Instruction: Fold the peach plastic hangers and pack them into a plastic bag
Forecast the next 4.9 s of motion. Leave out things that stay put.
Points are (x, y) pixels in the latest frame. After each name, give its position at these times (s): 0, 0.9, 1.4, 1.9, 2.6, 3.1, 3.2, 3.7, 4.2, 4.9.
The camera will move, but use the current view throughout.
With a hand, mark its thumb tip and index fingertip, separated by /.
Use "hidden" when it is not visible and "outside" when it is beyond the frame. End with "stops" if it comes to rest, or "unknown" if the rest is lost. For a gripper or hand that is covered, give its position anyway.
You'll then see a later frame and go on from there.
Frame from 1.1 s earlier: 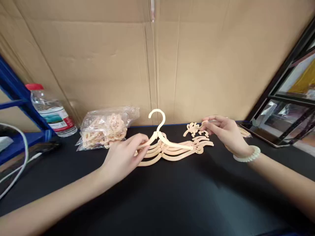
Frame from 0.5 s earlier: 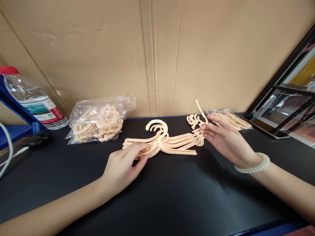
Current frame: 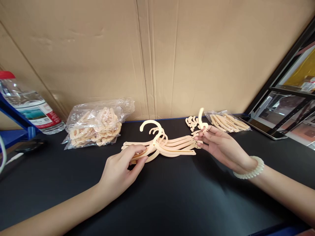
peach plastic hanger: (156, 142) (154, 144) (156, 145) (157, 146) (156, 147) (154, 142) (154, 142) (148, 138) (162, 159) (161, 156)
peach hanger end piece: (201, 120) (204, 130) (199, 134) (199, 135) (203, 132) (205, 130) (207, 130) (207, 134) (209, 147) (202, 141)
left hand: (144, 158)/(144, 152) (144, 156)/(143, 152) (144, 157)/(143, 152) (144, 156)/(143, 152) (143, 157)/(143, 153) (144, 157)/(145, 151) (144, 156)/(145, 151) (141, 152)/(142, 148) (146, 168)/(147, 170) (143, 166)/(150, 163)
right hand: (203, 130)/(203, 133) (197, 138)/(196, 143) (196, 143)/(193, 148) (197, 144)/(194, 148) (195, 144)/(197, 147) (196, 143)/(196, 145) (197, 143)/(197, 145) (214, 126)/(210, 128) (210, 141)/(210, 143) (207, 136)/(205, 139)

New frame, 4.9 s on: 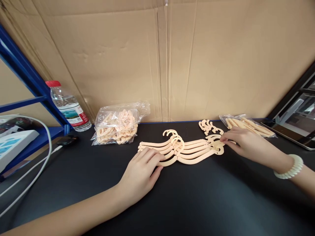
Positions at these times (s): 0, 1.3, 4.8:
peach plastic hanger: (176, 157) (177, 145) (176, 144)
peach hanger end piece: (219, 146) (226, 144) (223, 145)
left hand: (159, 165)/(166, 162) (162, 167)/(166, 147) (154, 166)/(164, 157)
right hand: (225, 141)/(222, 144) (196, 152)/(192, 135) unknown

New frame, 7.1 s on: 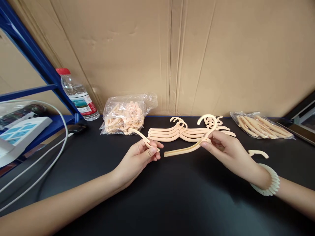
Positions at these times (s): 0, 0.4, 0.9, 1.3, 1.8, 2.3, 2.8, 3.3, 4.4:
peach plastic hanger: (205, 139) (223, 152) (241, 156) (237, 159) (236, 161) (236, 163) (238, 166) (238, 174) (210, 151)
peach hanger end piece: (257, 153) (280, 162) hidden hidden hidden hidden hidden hidden (276, 162)
peach hanger end piece: (144, 139) (139, 180) (142, 162) (144, 164) (151, 166) (151, 166) (149, 166) (139, 166) (143, 169)
left hand: (158, 146)/(156, 148) (152, 174)/(147, 176) (160, 163)/(155, 168) (163, 168)/(158, 171) (170, 172)/(166, 177) (168, 173)/(166, 177) (169, 174)/(165, 178) (166, 171)/(157, 176) (148, 171)/(149, 160)
right hand: (202, 142)/(208, 147) (218, 156)/(216, 158) (237, 160)/(234, 159) (233, 163)/(229, 163) (231, 166)/(228, 162) (231, 167)/(229, 161) (232, 171)/(232, 166) (234, 178)/(233, 171) (206, 152)/(209, 156)

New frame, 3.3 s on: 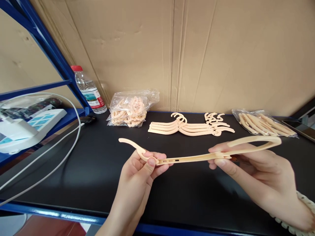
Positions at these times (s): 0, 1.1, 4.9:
peach plastic hanger: (220, 155) (203, 140) (187, 155)
peach hanger end piece: hidden (268, 151) outside
peach hanger end piece: (138, 149) (143, 154) hidden
left hand: (160, 154)/(153, 159) (147, 156)/(148, 147) (168, 152)/(174, 135)
right hand: (218, 161)/(216, 153) (199, 142)/(203, 147) unknown

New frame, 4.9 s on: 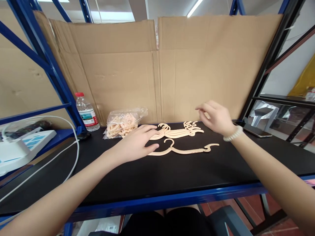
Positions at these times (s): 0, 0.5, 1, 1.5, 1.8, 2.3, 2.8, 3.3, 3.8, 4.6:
peach plastic hanger: (165, 134) (165, 134) (165, 134) (165, 134) (165, 134) (165, 134) (166, 133) (181, 131) (185, 131) (182, 137)
peach hanger end piece: hidden (194, 123) (193, 123) (173, 128) (156, 142) (141, 135) (133, 135) (128, 142) (130, 145) (132, 146)
left hand: (157, 145)/(160, 135) (153, 143)/(157, 138) (153, 145)/(158, 140) (161, 138)/(163, 140) (162, 146)/(162, 147) (154, 140)/(150, 142) (149, 140)/(147, 140) (143, 144)/(141, 144) (143, 149)/(141, 151) (146, 155)/(141, 154)

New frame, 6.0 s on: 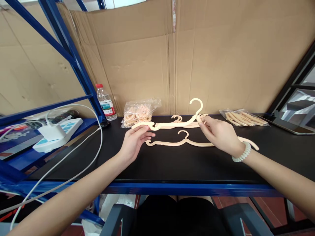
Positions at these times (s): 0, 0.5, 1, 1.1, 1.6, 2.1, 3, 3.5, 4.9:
peach plastic hanger: (186, 140) (186, 140) (186, 140) (188, 137) (185, 134) (183, 133) stops
peach plastic hanger: (197, 117) (187, 138) (188, 141) (189, 140) (187, 136) stops
peach hanger end piece: (235, 129) (235, 129) (235, 129) (237, 135) (217, 122) (216, 121) (214, 122) (213, 121) (210, 121)
peach hanger end piece: (149, 142) (149, 142) (149, 142) (143, 139) (144, 136) (144, 135) (144, 133) hidden hidden
peach hanger end piece: (146, 125) (137, 146) (143, 141) (143, 140) (144, 137) (144, 136) (144, 135) hidden hidden
left hand: (150, 127)/(149, 128) (163, 151)/(170, 149) (166, 155)/(173, 148) (168, 158)/(173, 144) (166, 159)/(171, 138) unknown
right hand: (200, 123)/(203, 128) (190, 140)/(195, 142) (196, 143)/(193, 141) (197, 142)/(193, 139) (196, 137)/(194, 139) (197, 135)/(194, 137) (227, 129)/(215, 126) (215, 138)/(208, 130) (218, 124)/(215, 122)

